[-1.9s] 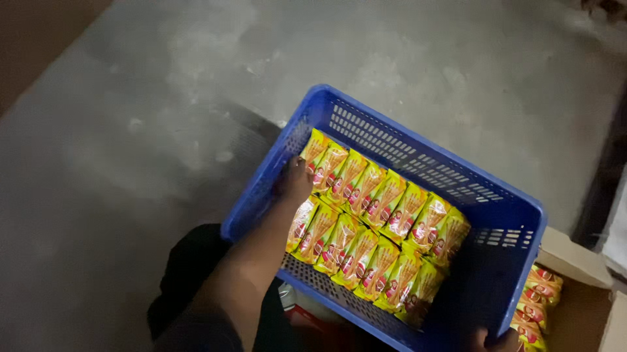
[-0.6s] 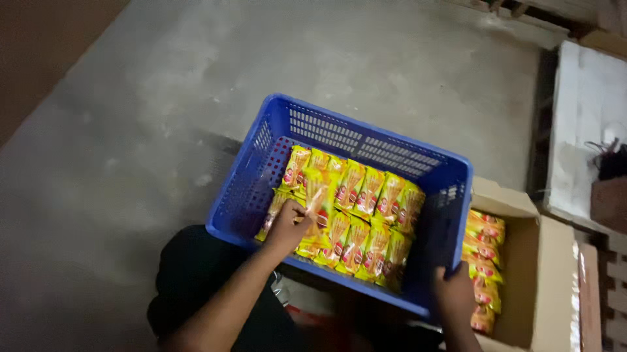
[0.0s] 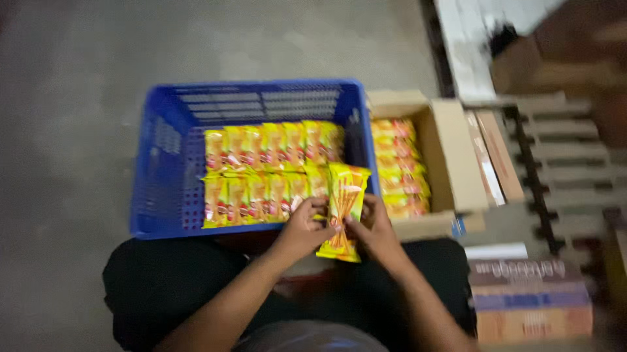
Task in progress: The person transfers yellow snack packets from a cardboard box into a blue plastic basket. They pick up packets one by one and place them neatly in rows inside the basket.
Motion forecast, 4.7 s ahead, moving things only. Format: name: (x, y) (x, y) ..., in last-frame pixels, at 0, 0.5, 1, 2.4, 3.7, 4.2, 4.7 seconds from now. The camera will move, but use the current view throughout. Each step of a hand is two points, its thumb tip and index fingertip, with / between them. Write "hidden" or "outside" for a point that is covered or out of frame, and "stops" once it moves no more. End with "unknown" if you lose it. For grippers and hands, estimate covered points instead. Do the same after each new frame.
blue plastic basket: (255, 161) (260, 155) (265, 150) (268, 151) (262, 154) (258, 154) (271, 151)
yellow snack packet: (344, 211) (432, 187) (409, 190) (411, 186) (408, 198) stops
left hand: (339, 232)/(328, 206) (328, 239)/(327, 219) (329, 236)/(327, 218) (331, 236)/(328, 218) (332, 236)/(325, 221) (328, 223)/(324, 218) (226, 165)/(229, 166)
right hand: (349, 218)/(357, 202) (436, 204)/(426, 185) (404, 203)/(396, 197) (384, 209)/(389, 183) (384, 167)/(388, 149) (374, 171)/(380, 155) (376, 173)/(383, 155)

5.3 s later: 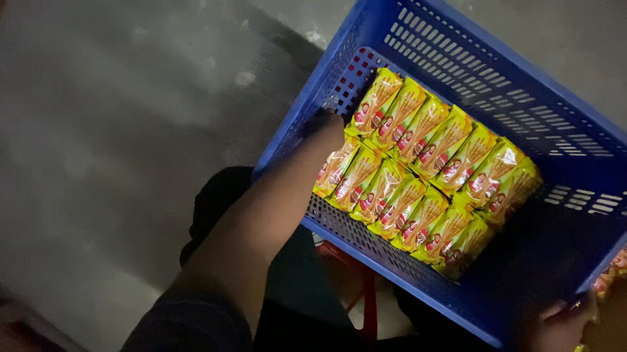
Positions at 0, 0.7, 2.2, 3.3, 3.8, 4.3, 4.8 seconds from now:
blue plastic basket: (451, 166) (449, 171) (466, 219) (443, 193) (445, 195) (443, 195) (452, 203)
yellow snack packet: (335, 166) (359, 138) outside (540, 308) (545, 315) (548, 317) (578, 324)
left hand: (340, 138)/(337, 132) (355, 161)/(346, 153) (447, 344)/(456, 315) (434, 329)/(443, 300) (437, 333)/(444, 302) (436, 331)/(444, 303) (451, 342)/(450, 310)
right hand: (559, 310)/(591, 293) (559, 307)/(585, 293) outside (530, 308)/(548, 295) (538, 319)/(565, 297) (535, 318)/(559, 294) (547, 316)/(568, 304)

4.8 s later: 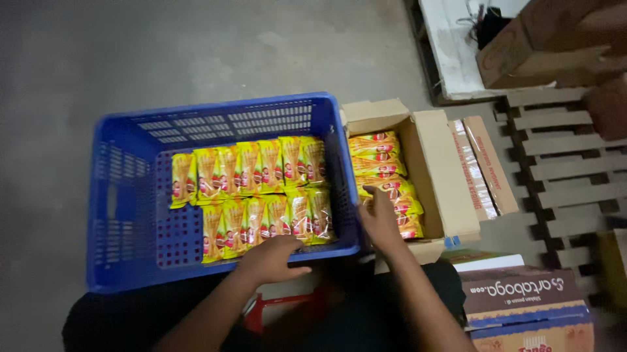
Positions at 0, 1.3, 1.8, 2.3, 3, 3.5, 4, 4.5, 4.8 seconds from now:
blue plastic basket: (225, 194) (247, 192) (252, 192) (256, 191) (252, 193) (250, 190) (234, 194) (220, 198) (220, 198)
yellow snack packet: (182, 179) (182, 179) (188, 177) (189, 178) (172, 182) (174, 183) (217, 201) (332, 246) (381, 254)
left hand: (308, 275)/(303, 257) (183, 189)/(185, 190) (194, 192)/(184, 184) (188, 188)/(188, 191) (194, 205)/(170, 194) (204, 199)/(180, 190) (235, 251)/(221, 221) (321, 314)/(323, 288) (340, 307)/(347, 263)
right hand: (359, 209)/(366, 192) (360, 223)/(374, 197) unknown

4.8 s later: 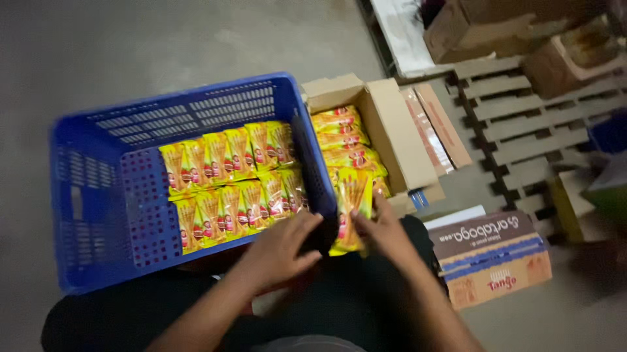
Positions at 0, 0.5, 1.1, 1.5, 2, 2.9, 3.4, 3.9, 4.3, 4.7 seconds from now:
blue plastic basket: (194, 184) (198, 178) (198, 177) (199, 176) (196, 179) (187, 182) (185, 187) (191, 174) (201, 173) (203, 170)
yellow snack packet: (353, 210) (355, 147) (340, 155) (338, 159) (341, 160) (347, 151) stops
left hand: (320, 259)/(322, 219) (297, 234)/(284, 222) (292, 241)/(279, 229) (294, 240)/(281, 228) (290, 244)/(278, 235) (293, 238)/(279, 232) (237, 217)/(242, 217) (184, 191)/(187, 194) (198, 203)/(194, 208) (195, 208)/(191, 207)
right hand: (346, 214)/(366, 194) (380, 158)/(359, 144) (342, 155)/(340, 153) (328, 158)/(337, 139) (327, 151)/(336, 131) (319, 183)/(327, 157) (318, 187)/(325, 161) (317, 182)/(326, 161) (324, 183)/(334, 160) (326, 183)/(334, 160)

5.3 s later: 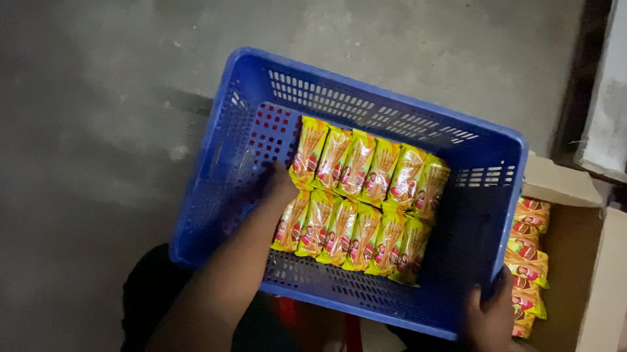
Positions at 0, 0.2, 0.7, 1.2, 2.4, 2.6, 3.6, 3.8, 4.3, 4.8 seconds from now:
blue plastic basket: (351, 193) (351, 192) (352, 202) (366, 247) (372, 218) (363, 209) (369, 213) (364, 210) stops
yellow snack packet: (290, 222) (290, 222) (289, 223) outside (561, 261) (529, 243) (523, 239) (519, 237) (517, 238) (514, 240)
left hand: (292, 196)/(273, 167) (301, 202)/(277, 179) (297, 208)/(291, 200) (446, 319)/(423, 284) (425, 347)/(429, 328) (419, 343)/(422, 320) (423, 347)/(430, 325) (419, 345)/(424, 321) stops
right hand: (478, 291)/(502, 269) (479, 292)/(500, 268) (479, 295)/(502, 272) (498, 350)/(493, 320) (544, 272)/(558, 242) (534, 256)/(525, 228) (502, 232)/(532, 215) (496, 230)/(535, 215) (493, 234)/(510, 211) (498, 241)/(515, 216)

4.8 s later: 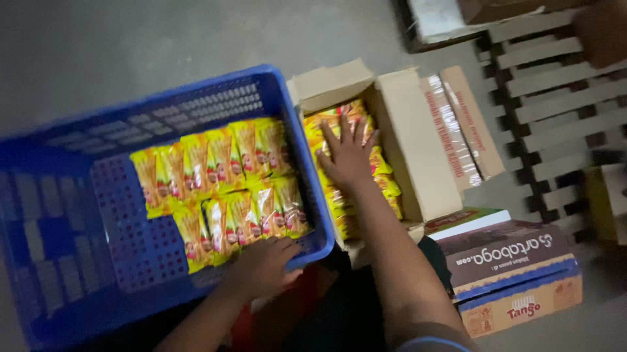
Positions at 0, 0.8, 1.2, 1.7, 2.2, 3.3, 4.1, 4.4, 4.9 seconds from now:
blue plastic basket: (165, 205) (146, 217) (171, 201) (191, 192) (184, 195) (141, 248) (168, 206) (170, 199) (168, 199)
yellow snack packet: (148, 182) (148, 182) (148, 182) (159, 175) (149, 177) (316, 259) (344, 114) (340, 107) (335, 116)
left hand: (300, 277)/(301, 256) (257, 273)/(262, 272) (135, 212)/(141, 212) (163, 182)/(154, 184) (159, 190)/(153, 191) (324, 302)/(306, 290) (291, 279)/(289, 260) stops
right hand: (316, 155)/(323, 127) (315, 189)/(328, 185) (320, 190)/(333, 191) (338, 188)/(352, 187) (333, 186)/(348, 191) (329, 270)/(328, 256) (372, 130)/(351, 105) (359, 112)/(337, 101) (345, 123)/(338, 106)

